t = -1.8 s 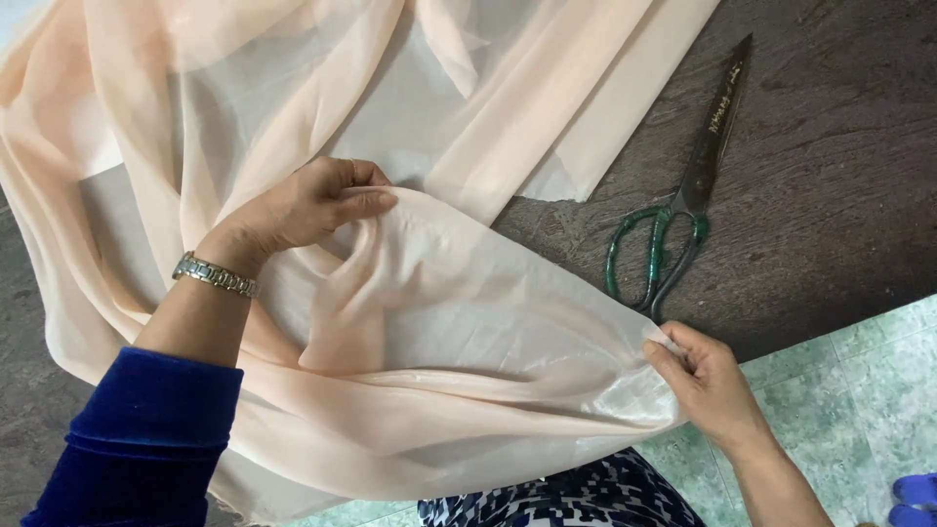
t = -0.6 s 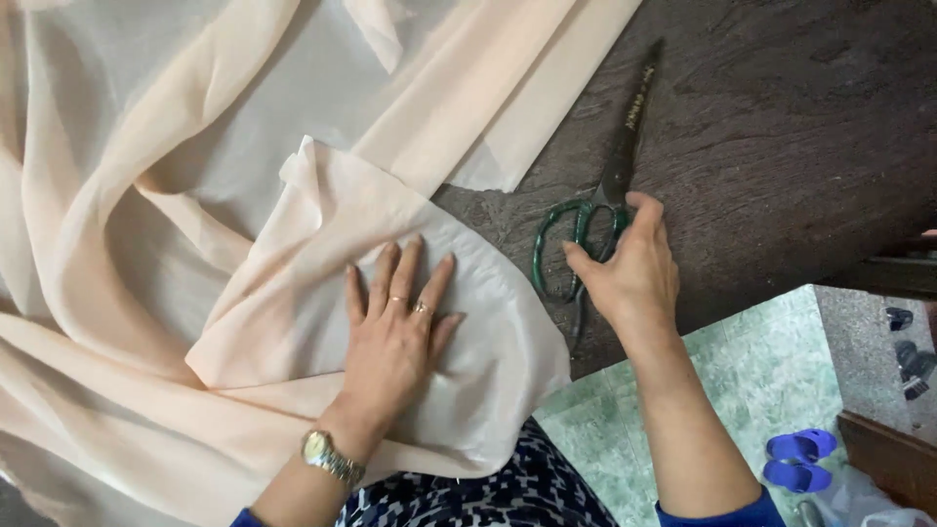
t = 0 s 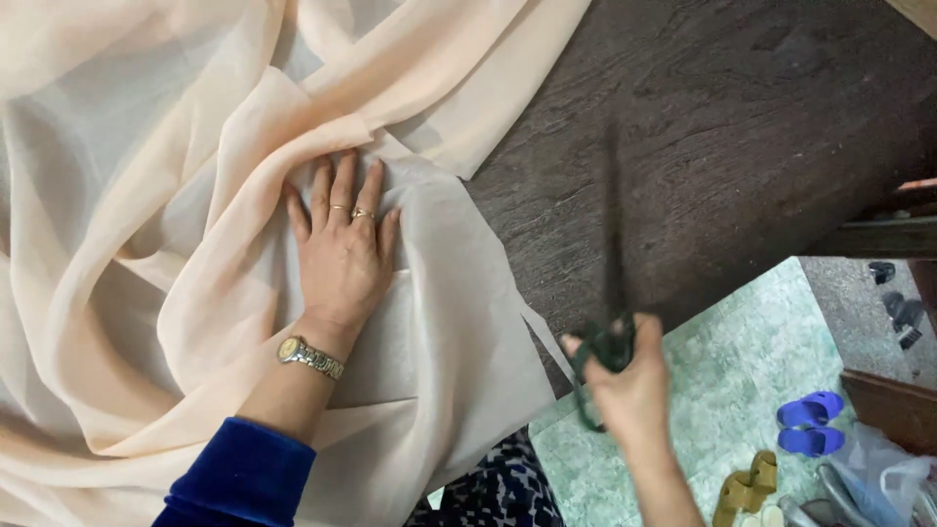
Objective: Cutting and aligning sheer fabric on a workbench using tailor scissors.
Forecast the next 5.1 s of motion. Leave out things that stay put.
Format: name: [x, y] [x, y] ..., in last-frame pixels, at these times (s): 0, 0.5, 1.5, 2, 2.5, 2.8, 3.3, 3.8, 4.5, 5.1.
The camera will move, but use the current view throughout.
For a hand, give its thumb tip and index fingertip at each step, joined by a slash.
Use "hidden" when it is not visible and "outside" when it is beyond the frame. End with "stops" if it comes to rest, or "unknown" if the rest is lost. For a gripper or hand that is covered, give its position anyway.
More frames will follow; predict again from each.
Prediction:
green-handled tailor scissors: [615, 300] [574, 267] [690, 271] [801, 171] [763, 222] [813, 323] [825, 350] [787, 325] [773, 340] [775, 345]
sheer peach fabric: [256, 256] [275, 306] [407, 290] [433, 271] [441, 266] [443, 266] [445, 263] [457, 263] [467, 263] [470, 261]
left hand: [396, 213]/[377, 166] [514, 396]/[525, 369] [629, 309]/[618, 311] [672, 291]/[663, 293] [684, 295]/[669, 300] [683, 285]/[667, 293] [681, 288]/[667, 293] [686, 293]/[677, 292] [693, 292]/[685, 293] [691, 293]/[684, 290]
right hand: [570, 346]/[608, 338] [576, 327]/[595, 300] [677, 325]/[660, 299] [775, 226]/[771, 228] [756, 270]/[761, 269] [868, 365]/[827, 308] [894, 369]/[834, 342] [827, 355]/[788, 303] [804, 374]/[772, 348] [795, 364]/[754, 361]

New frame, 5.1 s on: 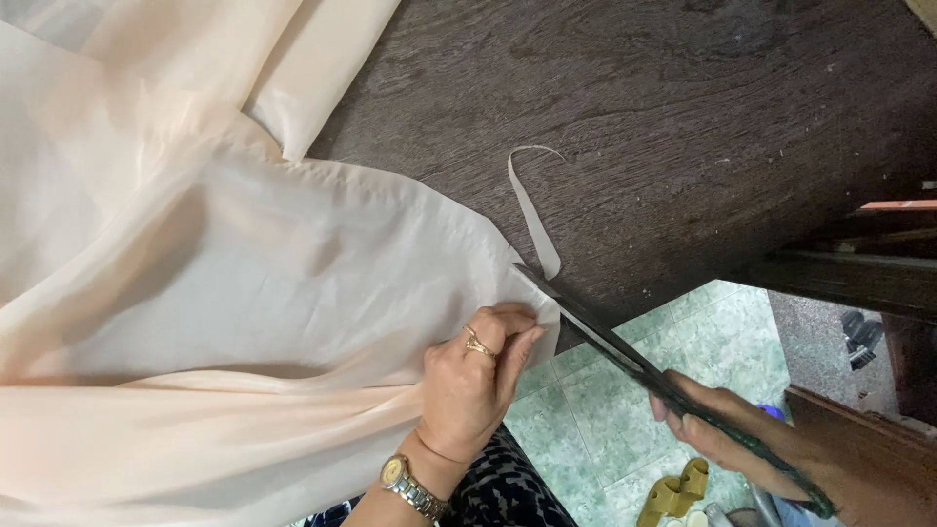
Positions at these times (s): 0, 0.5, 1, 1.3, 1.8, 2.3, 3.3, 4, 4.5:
green-handled tailor scissors: [666, 389] [659, 390] [658, 389] [658, 388] [659, 391] [656, 392] [654, 395] [647, 383] [649, 380]
left hand: [536, 330]/[528, 324] [524, 327]/[518, 326] [528, 328]/[521, 328] [529, 328]/[520, 328] [530, 329]/[523, 331] [530, 328]/[524, 328] [525, 322]/[509, 323] stops
right hand: [680, 418]/[644, 403] [692, 440]/[666, 377] [658, 421]/[657, 420] [681, 440]/[667, 372] [669, 425]/[651, 374] [651, 419]/[653, 428] [648, 422]/[644, 425] [648, 410]/[639, 364] [648, 409]/[637, 362]

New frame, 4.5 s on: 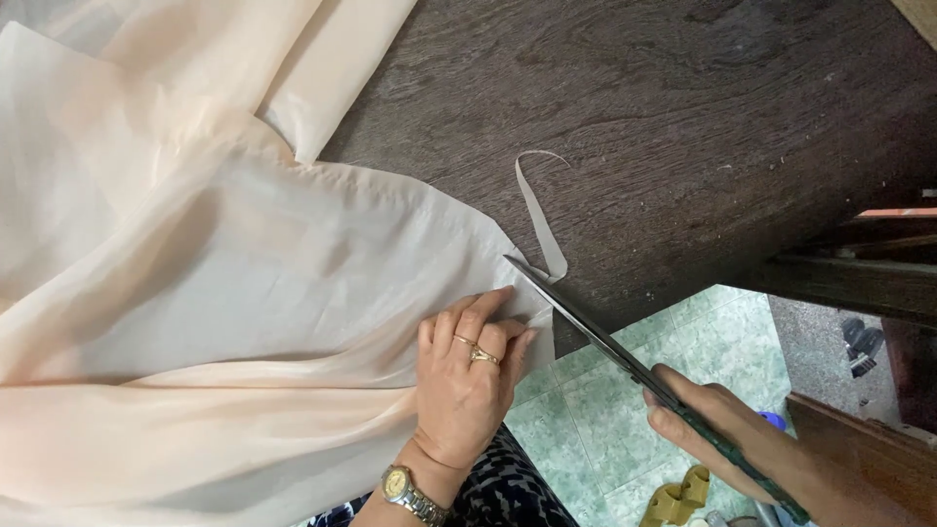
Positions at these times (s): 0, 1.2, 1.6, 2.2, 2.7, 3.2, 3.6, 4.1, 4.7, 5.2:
green-handled tailor scissors: [651, 384] [649, 386] [649, 385] [651, 385] [643, 367] [645, 369] [633, 355] [636, 354] [640, 359] [632, 360]
left hand: [532, 328]/[516, 329] [530, 329]/[514, 329] [530, 330]/[515, 328] [531, 329]/[514, 327] [531, 330]/[514, 330] [532, 329]/[515, 329] [531, 330]/[514, 330] [533, 329]/[511, 331] [540, 353]/[520, 354] [484, 331]/[446, 271]
right hand: [651, 412]/[639, 366] [663, 421]/[641, 373] [649, 418]/[643, 366] [649, 415]/[636, 378] [634, 393]/[641, 406] [635, 393]/[648, 409] [622, 383]/[630, 396] [631, 384]/[621, 384] [637, 390]/[644, 403] [673, 458]/[635, 359]

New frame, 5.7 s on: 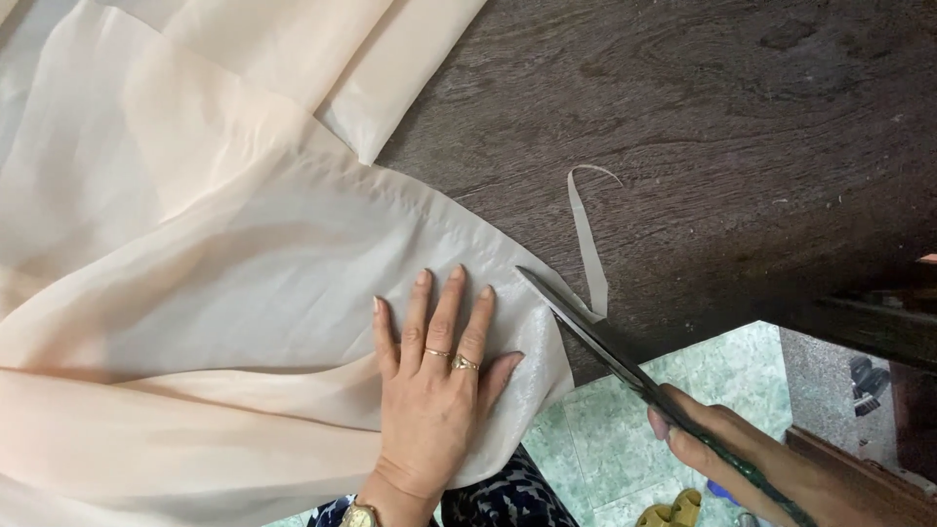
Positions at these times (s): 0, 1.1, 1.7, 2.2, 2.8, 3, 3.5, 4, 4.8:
green-handled tailor scissors: [656, 397] [666, 417] [662, 405] [656, 400] [653, 404] [654, 403] [656, 399] [644, 386] [634, 371]
right hand: outside/[661, 398] [659, 460]/[676, 445] [819, 513]/[755, 398] [877, 503]/[822, 406] [664, 448]/[662, 382] [672, 461]/[662, 381] [658, 432]/[644, 380] [659, 435]/[646, 363] [627, 401]/[617, 388]

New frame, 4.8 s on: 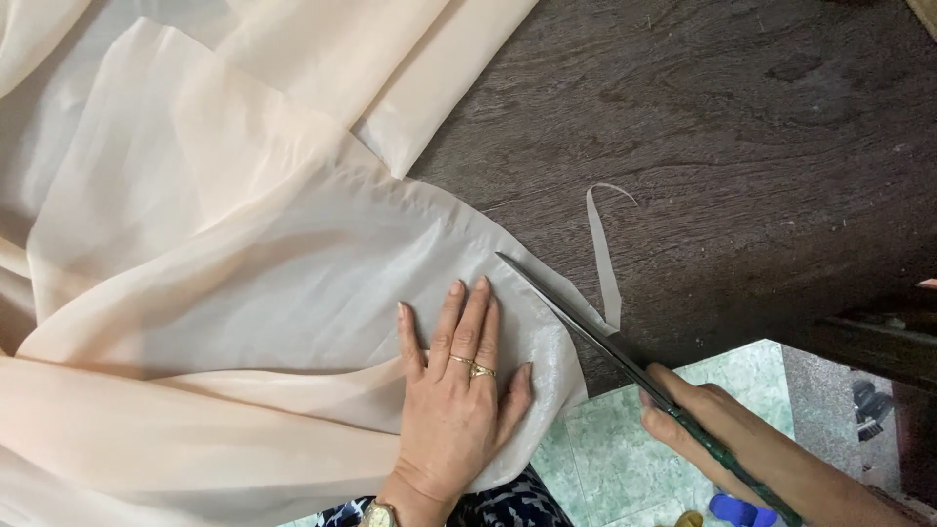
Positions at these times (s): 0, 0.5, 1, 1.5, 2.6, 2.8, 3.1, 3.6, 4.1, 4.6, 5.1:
green-handled tailor scissors: [644, 382] [647, 388] [649, 397] [642, 386] [630, 370] [629, 368] [629, 367] [621, 364] [626, 390] [622, 395] [609, 387]
sheer peach fabric: [271, 266] [270, 268] [270, 269] [266, 270] [261, 271] [260, 271] [260, 271] [259, 274] [259, 277] [250, 281] [246, 282]
left hand: [530, 364]/[496, 298] [536, 380]/[507, 315] [485, 355]/[477, 291] [489, 357]/[462, 284] [491, 358]/[459, 283] [493, 358]/[461, 282] [491, 359]/[460, 283] [494, 358]/[459, 282] [488, 374]/[470, 317] [445, 331]/[429, 271] [447, 334]/[424, 273]
right hand: [637, 411]/[627, 399] [644, 421]/[632, 416] [705, 449]/[684, 391] [644, 416]/[624, 409] [627, 402]/[620, 401] [627, 401]/[616, 369] [632, 373]/[628, 393] [610, 391]/[609, 371] [620, 418]/[610, 411] [617, 424]/[604, 418] [600, 412]/[592, 412]

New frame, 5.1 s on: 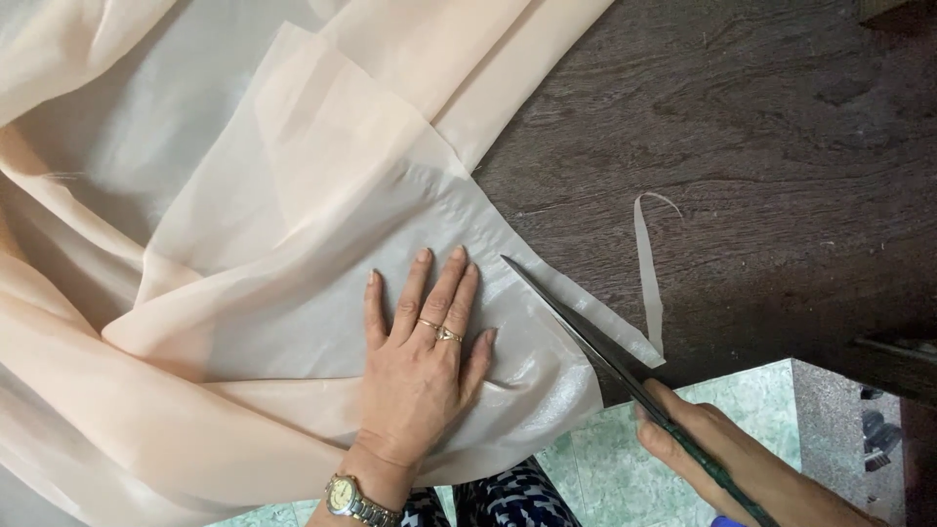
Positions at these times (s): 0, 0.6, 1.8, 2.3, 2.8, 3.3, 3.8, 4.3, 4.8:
green-handled tailor scissors: [640, 394] [640, 390] [614, 369] [605, 365] [596, 355] [604, 365] [622, 393] [610, 384] [601, 382]
sheer peach fabric: [306, 266] [303, 266] [295, 263] [293, 263] [294, 264] [292, 270] [283, 276] stops
left hand: [492, 330]/[474, 269] [492, 330]/[474, 268] [492, 328]/[475, 266] [493, 330]/[475, 267] [491, 332]/[474, 268] [514, 356]/[489, 287] [483, 340]/[464, 272] [489, 347]/[466, 275] [488, 347]/[465, 274]
right hand: [631, 418]/[619, 418] [630, 413]/[626, 423] [612, 396]/[613, 379] [595, 394]/[606, 411] [587, 382]/[603, 399] [592, 389]/[607, 374] [612, 420]/[597, 422] [611, 416]/[593, 400] [594, 406]/[579, 410]

